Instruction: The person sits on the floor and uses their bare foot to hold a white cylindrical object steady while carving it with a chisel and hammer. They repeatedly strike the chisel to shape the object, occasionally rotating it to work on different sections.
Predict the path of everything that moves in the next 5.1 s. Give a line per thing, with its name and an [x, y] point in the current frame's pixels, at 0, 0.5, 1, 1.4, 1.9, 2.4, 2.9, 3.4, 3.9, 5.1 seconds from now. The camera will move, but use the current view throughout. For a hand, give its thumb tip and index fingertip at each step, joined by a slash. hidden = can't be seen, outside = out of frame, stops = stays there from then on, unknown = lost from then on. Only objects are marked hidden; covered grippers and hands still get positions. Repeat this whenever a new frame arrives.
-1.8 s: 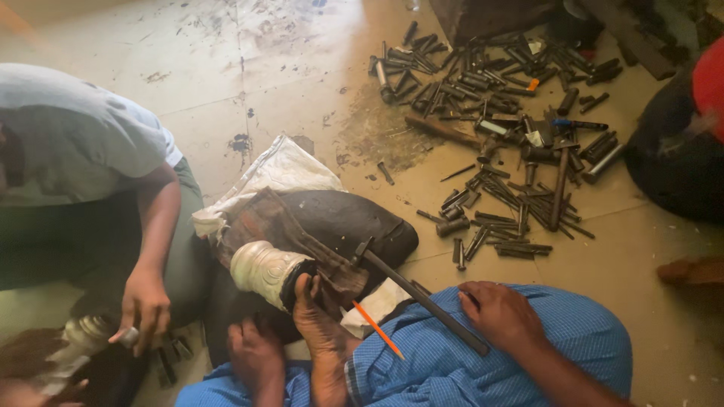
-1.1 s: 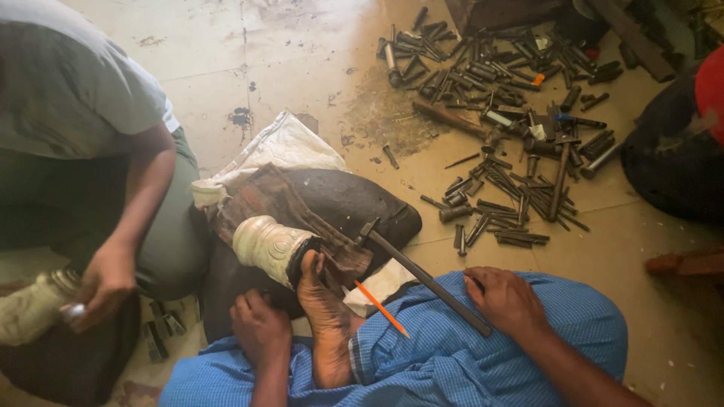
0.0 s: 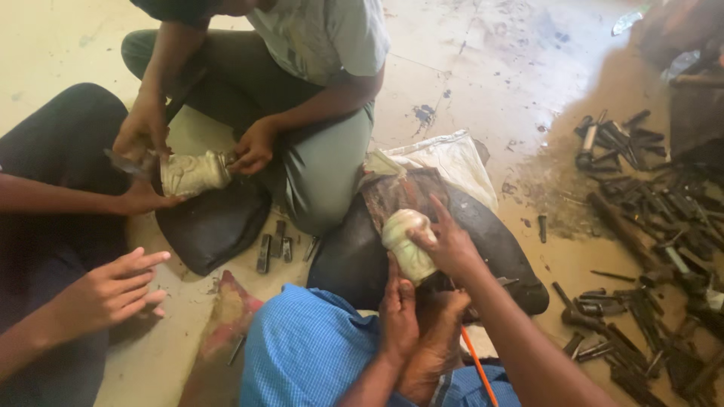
white carved cylindrical object: [412, 244] [419, 258] [445, 268] [448, 267] [444, 267] [452, 268] stops
black-handled hammer: hidden hidden hidden hidden hidden [521, 356] [573, 295] [550, 281] [550, 343] [525, 352]
small steel chisel: hidden hidden hidden hidden [371, 229] [393, 215] [422, 232] [422, 232] [419, 228] [398, 222]
left hand: [403, 278]/[391, 252] [373, 238]/[387, 245] [429, 203]/[436, 207] [416, 193]/[421, 212] [362, 213]/[368, 215] [401, 231]/[401, 210] [409, 237]/[428, 212] [415, 237]/[429, 211] [415, 236]/[421, 204] [409, 226]/[403, 203]
right hand: [409, 232]/[432, 196] [435, 225]/[445, 195] [469, 274]/[477, 260] [464, 276]/[468, 251] [460, 274]/[468, 251] [512, 388]/[517, 376] [574, 382]/[575, 350] [567, 375]/[575, 324] [554, 383]/[548, 353] [515, 381]/[507, 363]

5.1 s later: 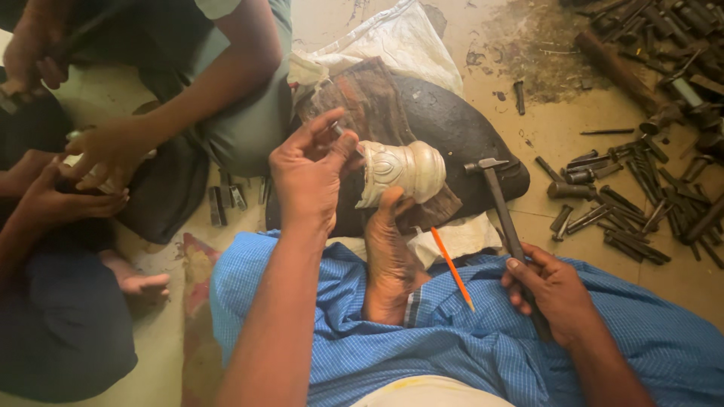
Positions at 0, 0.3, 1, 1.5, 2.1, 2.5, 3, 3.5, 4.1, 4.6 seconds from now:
black-handled hammer: [510, 237] [511, 238] [529, 143] [498, 156] [527, 125] [497, 121] [514, 121] [512, 132] [478, 146] [450, 157]
small steel chisel: [343, 135] [365, 124] [372, 138] [374, 140] [375, 141] [377, 141] [380, 142] [374, 140] [380, 141] [381, 141]
left hand: [356, 136]/[344, 111] [373, 135]/[365, 97] [361, 148]/[370, 111] [365, 147]/[370, 113] [364, 147]/[363, 109] [369, 146]/[364, 112] [371, 146]/[365, 112] [367, 145]/[361, 110] [374, 144]/[367, 110] [380, 144]/[371, 110]
right hand: [510, 264]/[503, 249] [514, 264]/[506, 247] [557, 227]/[573, 173] [537, 237]/[541, 184] [570, 236]/[583, 171] [563, 233]/[559, 170] [576, 240]/[570, 188] [561, 225]/[560, 172] [560, 260]/[545, 215] [510, 232]/[499, 181]

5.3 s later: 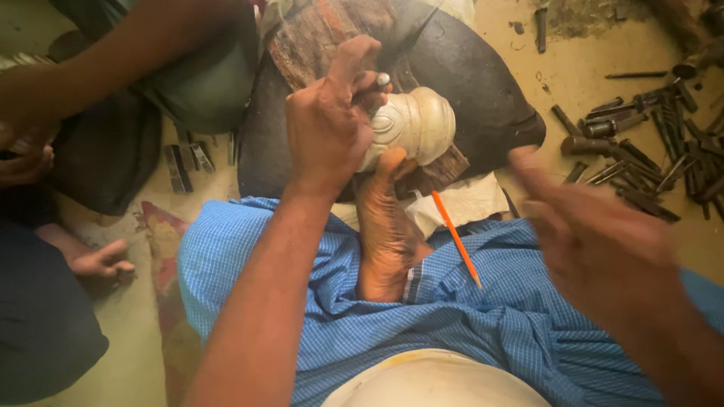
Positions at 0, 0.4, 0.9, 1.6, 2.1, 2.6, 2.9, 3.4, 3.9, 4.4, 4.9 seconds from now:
black-handled hammer: [517, 115] [546, 119] [575, 107] [589, 110] [599, 113] [610, 110] [617, 108] [650, 107] [542, 141] [577, 121] [482, 132]
small steel chisel: [382, 81] [365, 82] [370, 90] [376, 90] [374, 93] [378, 89] [381, 89] [384, 88] [379, 85] [385, 90] [388, 93]
left hand: [384, 84]/[372, 43] [355, 92]/[351, 32] [352, 111]/[356, 43] [358, 102]/[363, 40] [355, 109]/[363, 42] [354, 101]/[368, 40] [358, 102]/[372, 37] [365, 96]/[376, 40] [364, 97]/[369, 35] [364, 106]/[378, 43] [371, 97]/[386, 44]
right hand: [534, 203]/[535, 147] [565, 225]/[585, 170] [596, 205]/[618, 147] [553, 235]/[557, 199] [613, 222]/[638, 165] [567, 225]/[574, 178] [593, 217]/[626, 162] [601, 234]/[647, 176] [552, 237]/[573, 191] [584, 231]/[607, 183] [524, 219]/[535, 178]

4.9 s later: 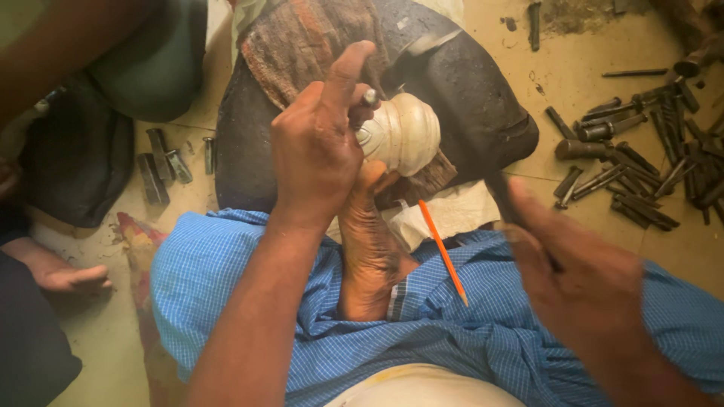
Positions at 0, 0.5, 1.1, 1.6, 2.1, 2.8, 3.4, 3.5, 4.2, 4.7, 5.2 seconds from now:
black-handled hammer: [471, 138] [509, 134] [524, 131] [470, 161] [516, 147] [563, 142] [536, 133] [474, 159] [614, 164] [474, 161] [576, 164]
small steel chisel: [370, 97] [373, 96] [377, 95] [376, 97] [384, 90] [376, 101] [378, 102] [378, 102] [383, 104] [385, 107] [378, 97]
left hand: [353, 101]/[364, 46] [346, 107]/[366, 42] [354, 98]/[374, 47] [350, 100]/[377, 50] [355, 105]/[372, 46] [348, 111]/[375, 55] [357, 108]/[377, 58] [354, 106]/[378, 59] [354, 115]/[384, 59] [364, 106]/[387, 65] [360, 120]/[372, 62]
right hand: [515, 230]/[526, 187] [530, 239]/[548, 197] [514, 245]/[530, 205] [508, 247]/[520, 206] [521, 239]/[544, 193] [547, 249]/[579, 202] [512, 257]/[526, 220] [505, 247]/[519, 204] [529, 256]/[542, 226] [506, 250]/[522, 212] [528, 265]/[571, 225]

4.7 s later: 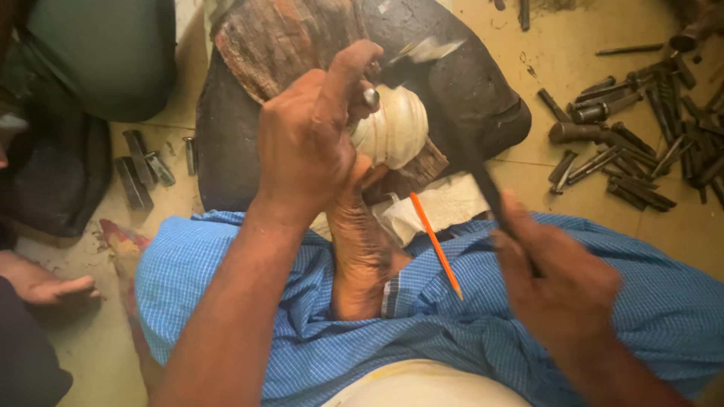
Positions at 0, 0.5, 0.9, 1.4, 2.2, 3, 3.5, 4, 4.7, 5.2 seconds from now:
black-handled hammer: [466, 149] [571, 148] [575, 147] [677, 258] [573, 150] [644, 168] [660, 186] [467, 162] [482, 163] [467, 175]
small steel chisel: [370, 97] [360, 88] [370, 96] [374, 95] [369, 88] [377, 104] [381, 103] [384, 107] [385, 113] [319, 96]
left hand: [349, 97]/[369, 52] [344, 112]/[351, 50] [341, 113]/[370, 46] [344, 105]/[373, 51] [344, 106]/[363, 45] [368, 112]/[380, 56] [365, 112]/[383, 64] [370, 117]/[389, 60] [376, 124]/[389, 65] [379, 117]/[398, 62]
right hand: [501, 239]/[516, 200] [524, 254]/[567, 212] [538, 258]/[575, 213] [594, 271]/[589, 271] [536, 253]/[576, 215] [590, 267]/[650, 214] [574, 269]/[616, 224] [496, 241]/[509, 200] [496, 244]/[516, 207] [495, 244]/[510, 211]

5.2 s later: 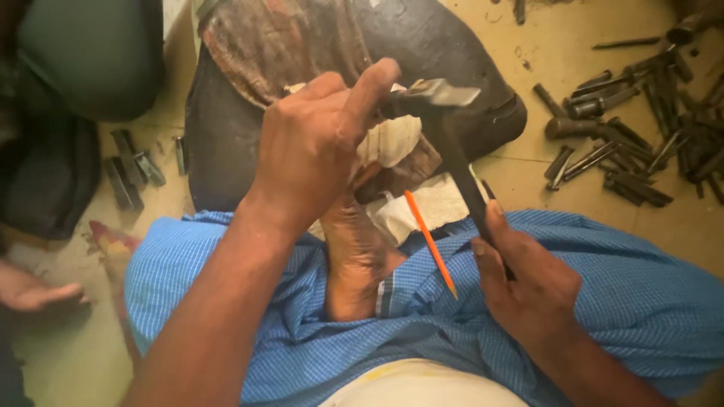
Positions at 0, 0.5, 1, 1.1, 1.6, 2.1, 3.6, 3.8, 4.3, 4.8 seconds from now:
black-handled hammer: [462, 172] [547, 176] [498, 207] [495, 204] [527, 149] [554, 104] [446, 103] [437, 95] [500, 84] [450, 112]
small steel chisel: [308, 93] [214, 71] [276, 73] [299, 75] [305, 87] [320, 86] [334, 83] [334, 82] [338, 78] [342, 77]
left hand: [372, 114]/[389, 57] [240, 74]/[198, 31] [294, 85]/[278, 48] [312, 86]/[300, 42] [323, 93]/[297, 33] [313, 97]/[296, 26] [334, 87]/[308, 22] [339, 88]/[311, 21] [337, 85]/[317, 19] [339, 85]/[329, 12]
right hand: [491, 242]/[505, 208] [519, 256]/[551, 219] [499, 276]/[516, 235] [499, 276]/[517, 233] [547, 244]/[567, 188] [573, 221]/[599, 155] [515, 199]/[514, 134] [503, 190]/[508, 129] [521, 197]/[537, 137] [507, 213]/[513, 155]

